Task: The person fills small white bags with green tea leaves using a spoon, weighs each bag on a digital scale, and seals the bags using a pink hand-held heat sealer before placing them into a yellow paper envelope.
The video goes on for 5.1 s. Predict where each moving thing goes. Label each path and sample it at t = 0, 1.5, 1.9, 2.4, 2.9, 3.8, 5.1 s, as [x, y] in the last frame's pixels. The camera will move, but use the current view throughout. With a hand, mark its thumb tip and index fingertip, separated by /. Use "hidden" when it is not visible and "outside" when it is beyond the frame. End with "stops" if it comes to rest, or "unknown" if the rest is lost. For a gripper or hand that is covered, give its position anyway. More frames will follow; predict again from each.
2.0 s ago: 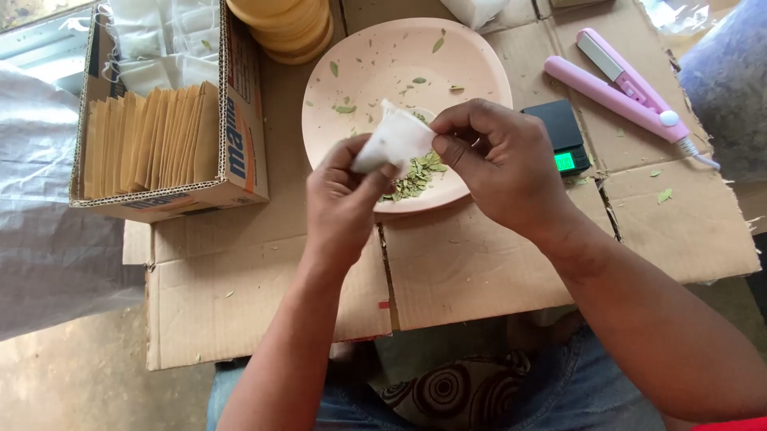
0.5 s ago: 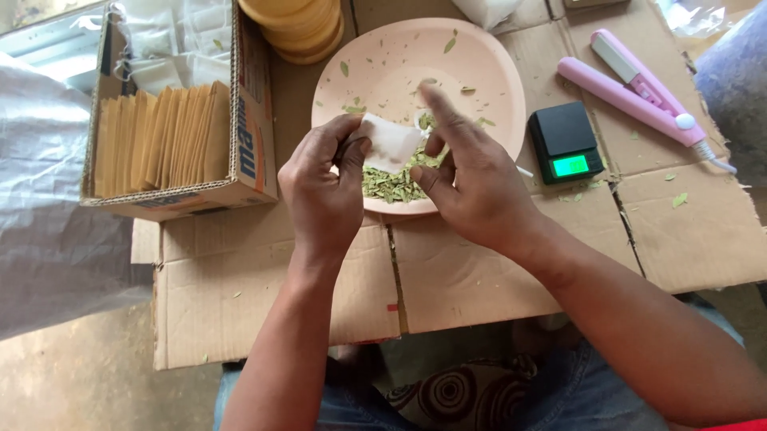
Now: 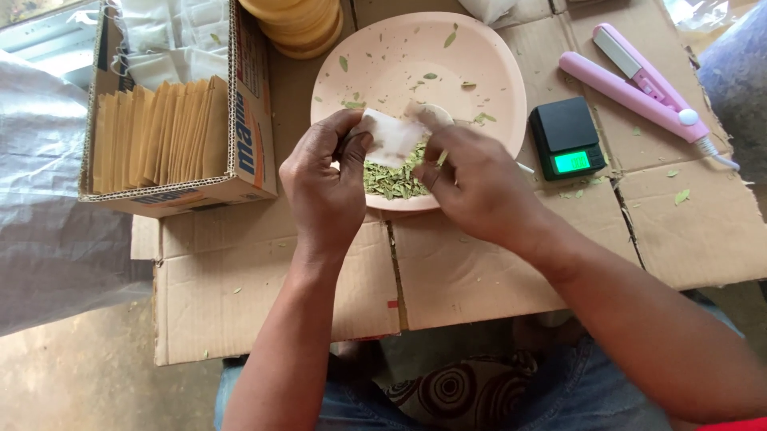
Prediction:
small white tea bag: [391, 138] [421, 161] [420, 155] [549, 76] [564, 101] stops
left hand: [367, 126]/[361, 110] [414, 163]/[395, 139] [409, 157]/[393, 135] [402, 164]/[395, 134] [380, 157]/[373, 138] [372, 154]/[365, 137] [375, 156]/[371, 140]
right hand: [413, 164]/[415, 145] [443, 141]/[439, 107] [445, 138]/[444, 114] [582, 53]/[585, 17] [592, 71]/[600, 40] [677, 27]/[685, 34] [574, 63]/[624, 37]

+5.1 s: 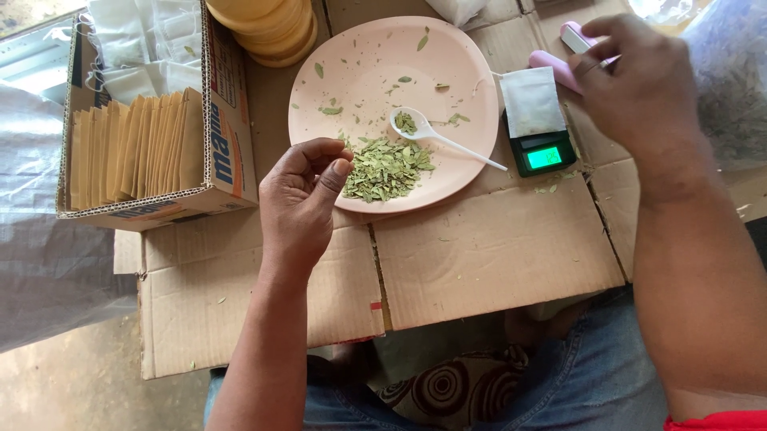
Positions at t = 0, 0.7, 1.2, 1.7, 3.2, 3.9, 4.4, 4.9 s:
small white tea bag: [532, 102] [527, 104] [484, 82] [384, 166] [354, 156] [372, 166] [382, 167] [381, 167]
white plastic spoon: [433, 134] [433, 134] [433, 134] [433, 134] [437, 111] [433, 126] [428, 124] [430, 120]
left hand: [348, 161]/[344, 146] [349, 163]/[345, 148] [375, 171]/[367, 147] [391, 179]/[381, 176] [336, 159]/[340, 143] [353, 165]/[361, 151] [359, 166]/[369, 150] [359, 165]/[372, 156]
right hand: [540, 62]/[586, 36] [544, 67]/[547, 52] [515, 60]/[517, 23] [413, 157]/[404, 126] [471, 119]/[457, 102] [463, 113]/[443, 110] [461, 104]/[441, 112] [472, 108]/[441, 103]

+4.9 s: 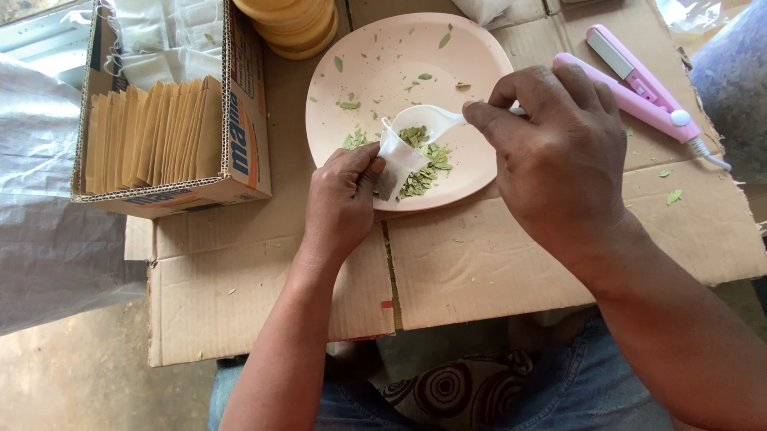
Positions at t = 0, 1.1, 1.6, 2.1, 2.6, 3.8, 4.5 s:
small white tea bag: [398, 164] [395, 160] [394, 161] [367, 138] [384, 143] stops
white plastic spoon: [454, 119] [453, 120] [454, 118] [469, 108] [453, 131] stops
left hand: [376, 162]/[389, 153] [375, 159]/[391, 155] [374, 158]/[384, 148] [353, 141]/[370, 128] [363, 145]/[375, 127] [378, 152]/[387, 146] [382, 153]/[387, 134]
right hand: [499, 108]/[467, 102] [499, 117]/[467, 104] [494, 119]/[471, 104] [493, 107]/[489, 98] [423, 134]/[421, 117] [575, 98]/[555, 71] [591, 102]/[573, 78]

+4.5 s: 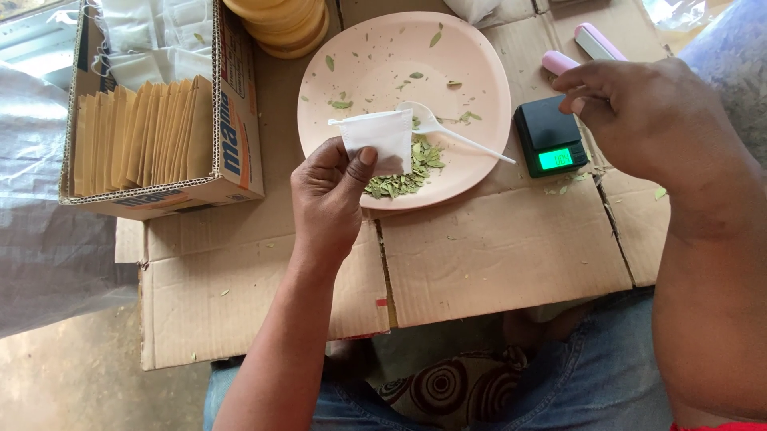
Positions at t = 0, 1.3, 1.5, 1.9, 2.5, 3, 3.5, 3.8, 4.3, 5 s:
small white tea bag: [379, 142] [378, 144] [377, 143] [377, 143] [379, 145] [430, 173] [557, 89] [562, 99] [557, 107] [557, 109]
left hand: [373, 152]/[378, 134] [371, 153]/[379, 151] [371, 153]/[379, 155] [371, 152]/[379, 152] [373, 154]/[379, 150] [424, 178]/[428, 172] [392, 165]/[396, 151] stops
right hand: [579, 100]/[562, 77] [605, 61]/[588, 40] [619, 39]/[614, 18] [621, 34]/[617, 22] [620, 35]/[619, 21] [447, 162]/[448, 154] [582, 59]/[578, 49] [581, 69]/[582, 65] [581, 75]/[583, 65] [616, 46]/[613, 42]

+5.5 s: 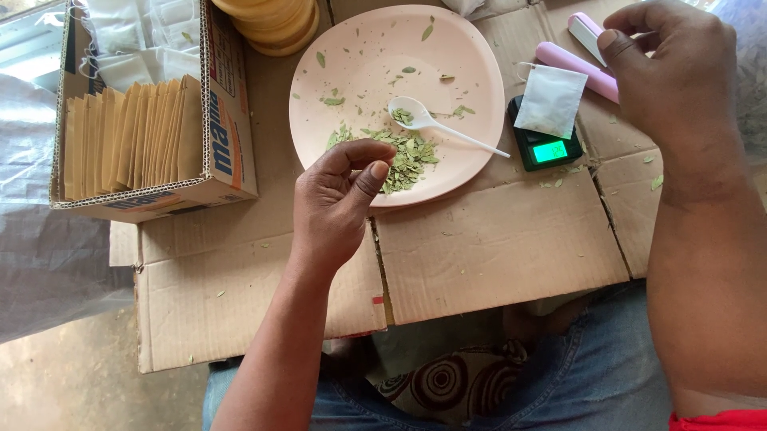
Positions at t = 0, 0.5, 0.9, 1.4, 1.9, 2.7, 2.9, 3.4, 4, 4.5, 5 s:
small white tea bag: [551, 102] [551, 102] [551, 102] [551, 102] [551, 102] [545, 102] [545, 101] [545, 101] [545, 101] [545, 102] [537, 79]
right hand: [608, 36]/[605, 34] [607, 37]/[603, 36] [600, 39]/[599, 41] [599, 40]/[600, 41] [597, 46]/[597, 45] [572, 65]/[574, 56] [578, 61]/[580, 56] [590, 53]/[590, 48] [590, 52]/[590, 47] [573, 65]/[576, 53] [556, 51]/[557, 29]

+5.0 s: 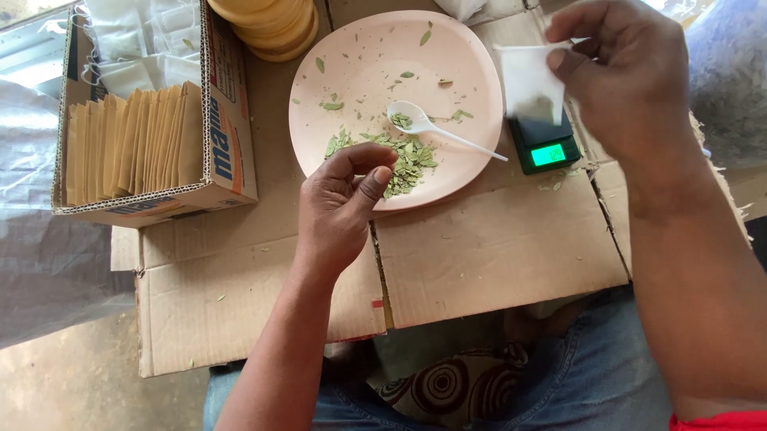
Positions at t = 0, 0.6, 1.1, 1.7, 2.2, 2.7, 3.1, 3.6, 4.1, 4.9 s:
small white tea bag: [532, 83] [405, 176] [403, 224] [372, 166] [363, 157] [377, 165] [385, 172] [386, 170] [387, 169] [390, 159]
pink heat sealer: [568, 61] [568, 61] [568, 61] [599, 73] [601, 45] [434, 154] [427, 156] [426, 154] [426, 152] [433, 143]
left hand: [388, 170]/[389, 155] [402, 179]/[400, 160] [385, 218]/[405, 174] [354, 161]/[350, 150] [340, 153]/[338, 141] [358, 158]/[359, 148] [363, 160]/[369, 152] [365, 159]/[369, 151] [367, 162]/[368, 152] [387, 174]/[386, 161]
right hand: [551, 55]/[552, 33] [421, 157]/[414, 134] [405, 188]/[406, 190] [576, 101]/[607, 36] [594, 78]/[618, 16] [448, 184]/[438, 117] [443, 184]/[433, 123] [441, 185]/[432, 125] [444, 181]/[435, 125] [450, 167]/[445, 117]

